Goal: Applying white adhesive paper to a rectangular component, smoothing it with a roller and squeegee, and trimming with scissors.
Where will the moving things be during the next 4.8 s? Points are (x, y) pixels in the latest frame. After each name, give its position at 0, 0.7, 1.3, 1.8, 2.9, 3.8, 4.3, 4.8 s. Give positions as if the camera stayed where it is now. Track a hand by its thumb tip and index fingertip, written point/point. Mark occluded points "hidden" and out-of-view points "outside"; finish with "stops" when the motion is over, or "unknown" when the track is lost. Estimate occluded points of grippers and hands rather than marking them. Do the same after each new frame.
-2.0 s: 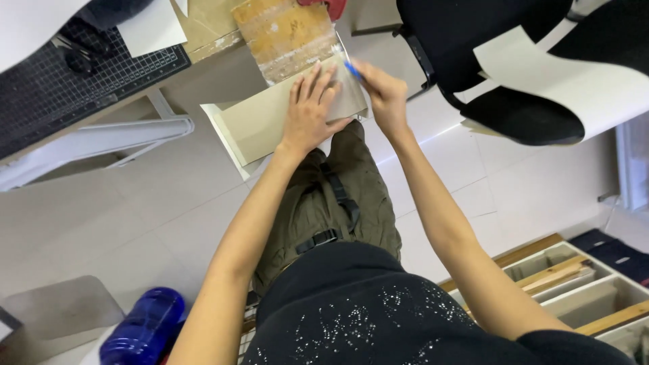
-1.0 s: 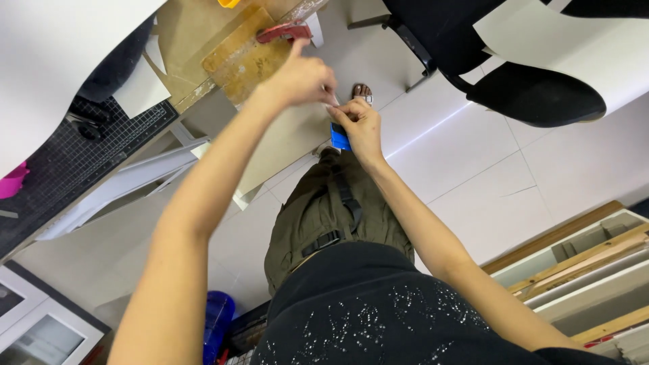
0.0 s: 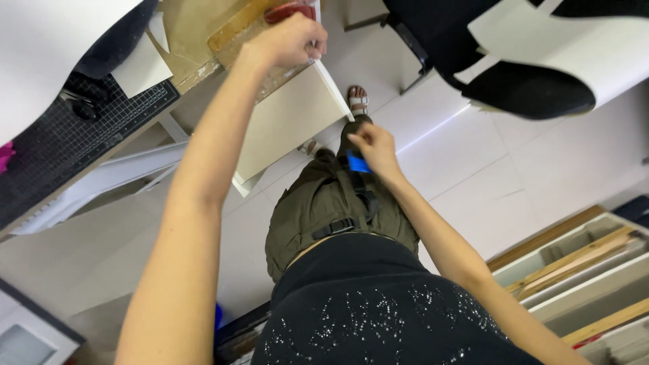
blue and black squeegee: (358, 162) (321, 57) (330, 92) (336, 99) (335, 103) (312, 65) (318, 78) (333, 115)
left hand: (313, 53)/(318, 57) (321, 113)/(302, 93) stops
right hand: (349, 135)/(358, 142) (320, 57)/(303, 40) (339, 80)/(322, 82) (344, 84)/(328, 87) (335, 98)/(326, 96) (315, 53)/(300, 54) (327, 68)/(311, 69) (339, 97)/(324, 108)

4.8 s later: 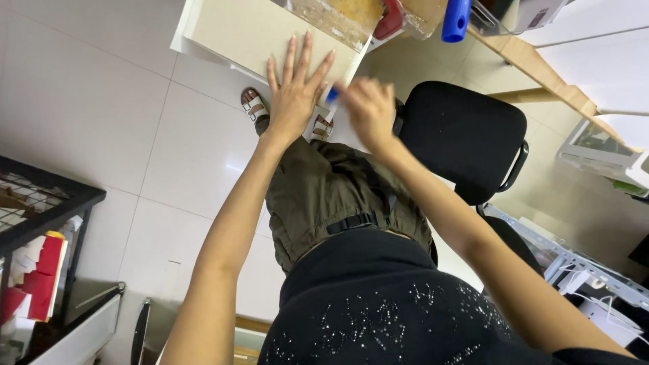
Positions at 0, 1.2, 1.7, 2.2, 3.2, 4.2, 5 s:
blue and black squeegee: (333, 94) (376, 11) outside outside (310, 43) (276, 34) outside
left hand: (328, 81)/(333, 51) (308, 66)/(309, 41) outside outside (255, 36)/(268, 22) (282, 86)/(230, 52) (269, 44)/(273, 37)
right hand: (351, 90)/(335, 81) outside outside outside (309, 51)/(317, 15) (291, 23)/(293, 30) outside

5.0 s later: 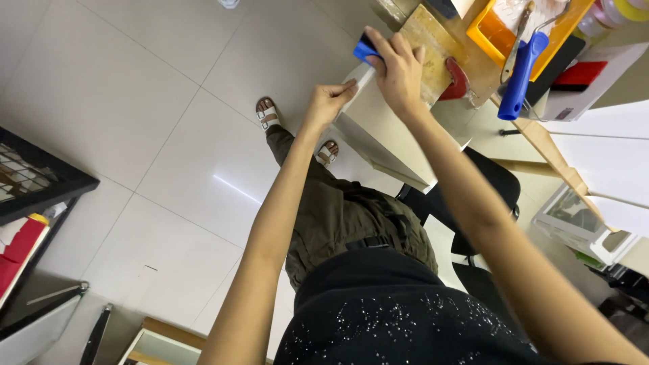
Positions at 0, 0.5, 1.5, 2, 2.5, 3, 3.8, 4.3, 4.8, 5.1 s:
blue and black squeegee: (366, 49) (367, 54) (365, 65) (365, 66) (367, 65) (348, 89) (383, 54) (409, 84) (371, 65) (369, 64)
left hand: (357, 87)/(356, 81) (354, 90)/(352, 84) (349, 105)/(341, 97) (341, 104)/(341, 106) (332, 130)/(330, 131) (359, 122)/(325, 91) (377, 58)/(376, 58) (383, 52)/(380, 51) (339, 45)/(378, 63) (324, 51)/(368, 68)
right hand: (367, 53)/(370, 28) (383, 61)/(375, 37) (371, 71)/(372, 51) (372, 68)/(372, 51) (373, 71)/(376, 49) (369, 93)/(352, 80) (389, 53)/(396, 33) (412, 85)/(428, 63) (391, 73)/(388, 51) (388, 71)/(384, 53)

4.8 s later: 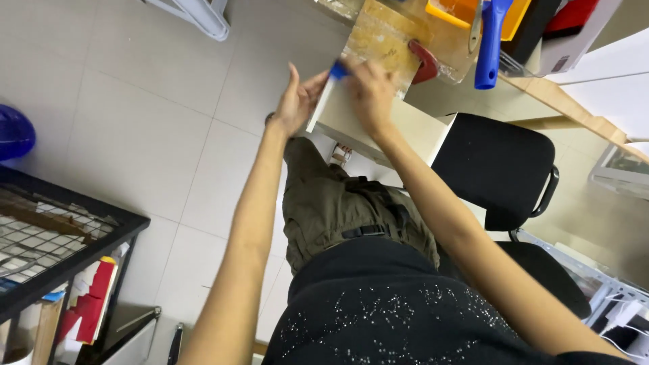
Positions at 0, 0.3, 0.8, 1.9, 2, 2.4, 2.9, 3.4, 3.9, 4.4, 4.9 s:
blue and black squeegee: (340, 70) (339, 69) (378, 29) stops
paint roller with blue handle: (496, 12) (496, 12) (496, 12) outside outside outside (453, 32) (453, 32) (453, 32) (484, 2) outside
thin wooden glue brush: (476, 26) (476, 26) (476, 26) outside (464, 9) (465, 5) (443, 13) stops
left hand: (290, 66)/(337, 70) (281, 74)/(331, 77) (325, 40)/(322, 36) outside (443, 2)/outside (444, 5)/(447, 8) (407, 25)/(405, 22) (429, 18)/outside (435, 17)/(449, 15) (433, 19)/(444, 22) (430, 34)/outside
right hand: (354, 75)/(344, 56) (353, 73)/(342, 58) (396, 31)/outside outside (524, 17)/outside outside (537, 8)/outside (522, 27)/(559, 9) (524, 21)/(533, 16) (467, 25)/(479, 5) outside

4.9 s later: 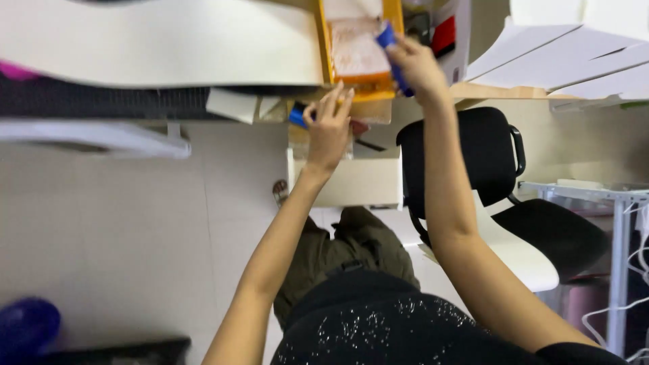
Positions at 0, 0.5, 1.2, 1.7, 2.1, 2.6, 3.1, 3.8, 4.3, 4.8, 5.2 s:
beige cardboard box: (347, 180) (339, 182) (298, 184) (296, 187) (294, 189) (298, 187) (297, 191) stops
paint roller with blue handle: (383, 34) (441, 159) (341, 206) (288, 223) (278, 223) (306, 215) (304, 213) (383, 207) (402, 210) (400, 214) (322, 225)
left hand: (346, 118)/(351, 90) (359, 204)/(379, 205) (332, 205)/(332, 199) (333, 201)/(333, 198) (332, 204)/(334, 201) (333, 205)/(334, 201) (330, 208)/(330, 203) (329, 209)/(331, 201) stops
right hand: (390, 49)/(389, 33) (464, 200)/(442, 174) (378, 226)/(354, 221) (316, 243)/(293, 237) (307, 238)/(282, 235) (336, 228)/(310, 218) (333, 226)/(305, 222) (419, 218)/(388, 209) (435, 220)/(408, 212) (435, 224)/(407, 217) (352, 231)/(325, 224)

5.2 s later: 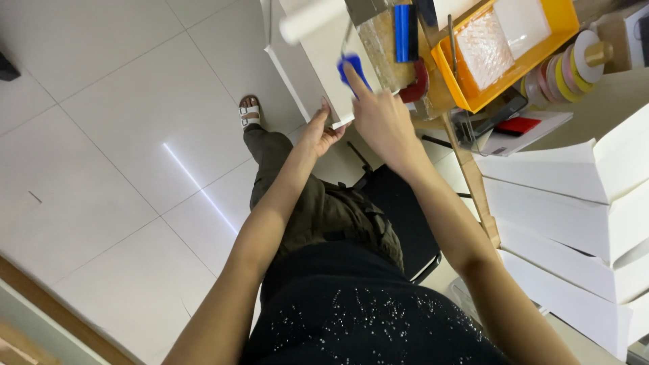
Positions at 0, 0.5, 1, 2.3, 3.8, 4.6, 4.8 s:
beige cardboard box: (319, 59) (322, 55) (326, 52) (351, 68) (305, 20) stops
paint roller with blue handle: (346, 61) (337, 6) (490, 100) hidden (485, 61) stops
long white paper sheet: (451, 10) (451, 10) (451, 10) hidden (351, 68) stops
left hand: (326, 98)/(334, 106) (326, 99)/(321, 108) (309, 106)/(308, 115) (317, 61)/(297, 5) (289, 13)/(288, 2) (289, 19)/(292, 1) (290, 13)/outside
right hand: (356, 100)/(349, 63) (350, 42)/(336, 9) (473, 140)/(494, 113) unknown

